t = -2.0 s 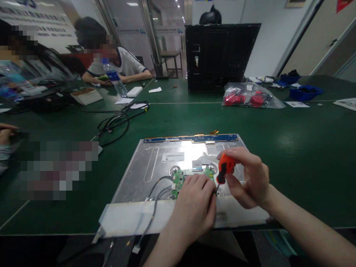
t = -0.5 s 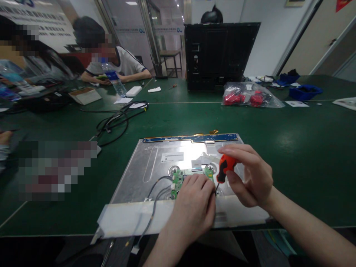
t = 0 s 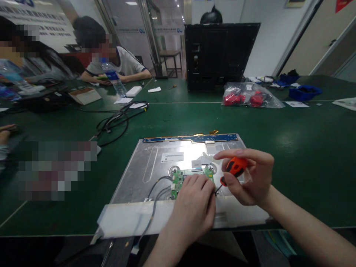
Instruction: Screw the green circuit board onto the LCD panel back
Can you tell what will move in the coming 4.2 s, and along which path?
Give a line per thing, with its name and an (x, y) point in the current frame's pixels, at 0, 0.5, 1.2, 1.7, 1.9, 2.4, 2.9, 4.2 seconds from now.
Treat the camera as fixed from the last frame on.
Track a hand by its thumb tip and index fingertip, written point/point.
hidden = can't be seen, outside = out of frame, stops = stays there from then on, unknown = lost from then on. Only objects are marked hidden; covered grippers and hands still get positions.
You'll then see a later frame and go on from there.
orange and black screwdriver: (233, 170) (226, 168) (225, 167) (225, 169) (226, 167) (224, 167) stops
right hand: (223, 175)/(232, 155) (223, 177)/(221, 153) (227, 174)/(223, 153) (221, 173)/(219, 152) (226, 176)/(225, 151) (221, 172)/(218, 151) (216, 174)/(216, 151) (219, 173)/(217, 147)

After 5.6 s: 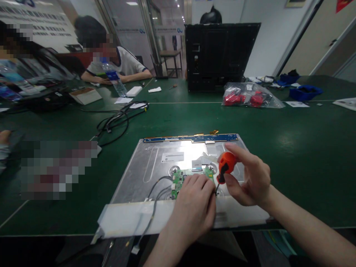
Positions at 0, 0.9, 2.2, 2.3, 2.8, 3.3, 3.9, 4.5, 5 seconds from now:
orange and black screwdriver: (225, 167) (228, 169) (225, 169) (224, 168) (227, 169) (229, 168) (228, 167) (233, 168) (226, 167)
right hand: (226, 174)/(224, 145) (216, 177)/(221, 152) (216, 175)/(219, 150) (219, 172)/(218, 149) (217, 174)/(220, 149) (227, 176)/(227, 150) (227, 175)/(221, 148) (227, 173)/(229, 150) (222, 172)/(219, 145)

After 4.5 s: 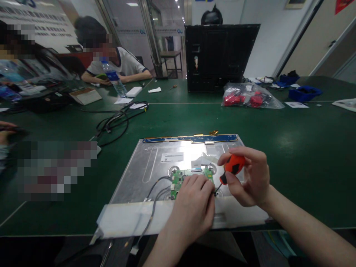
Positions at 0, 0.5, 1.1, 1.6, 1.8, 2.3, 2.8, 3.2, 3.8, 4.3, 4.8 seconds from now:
orange and black screwdriver: (231, 168) (225, 167) (223, 167) (225, 168) (221, 167) (227, 169) (230, 169) (225, 169) stops
right hand: (226, 174)/(228, 150) (221, 172)/(218, 145) (217, 171)/(216, 147) (216, 174)/(219, 149) (219, 171)/(216, 146) (217, 178)/(223, 151) (227, 178)/(226, 150) (217, 174)/(218, 149) (214, 175)/(217, 152) (224, 176)/(221, 148) (221, 173)/(220, 145)

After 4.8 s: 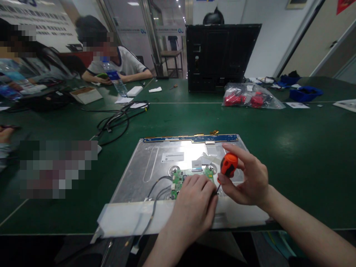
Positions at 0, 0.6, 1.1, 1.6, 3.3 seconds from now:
orange and black screwdriver: (228, 168) (228, 168) (227, 169) (236, 168) (245, 179)
left hand: (213, 195)/(217, 194) (211, 192)/(215, 194) (212, 194)/(217, 194) (212, 195)/(216, 196) (110, 202)/(123, 175)
right hand: (222, 173)/(222, 145) (224, 175)/(222, 145) (220, 173)/(222, 147) (225, 173)/(236, 147) (241, 177)/(237, 171)

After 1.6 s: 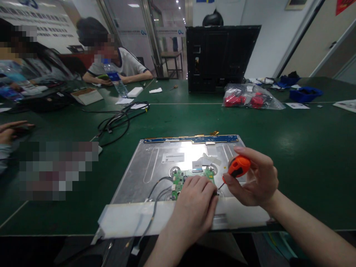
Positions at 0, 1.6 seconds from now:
orange and black screwdriver: (236, 169) (245, 180)
left hand: (213, 196)/(217, 197) (111, 203)/(123, 176)
right hand: (226, 174)/(236, 148) (242, 178)/(237, 171)

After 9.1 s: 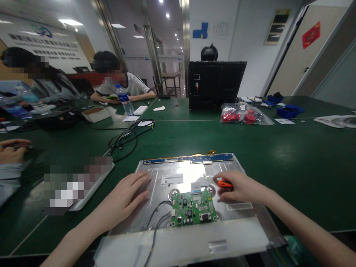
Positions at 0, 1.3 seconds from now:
orange and black screwdriver: (226, 185) (227, 200)
left hand: (147, 191)/(151, 177) (158, 208)/(156, 217)
right hand: (220, 199)/(213, 181) (224, 213)/(219, 206)

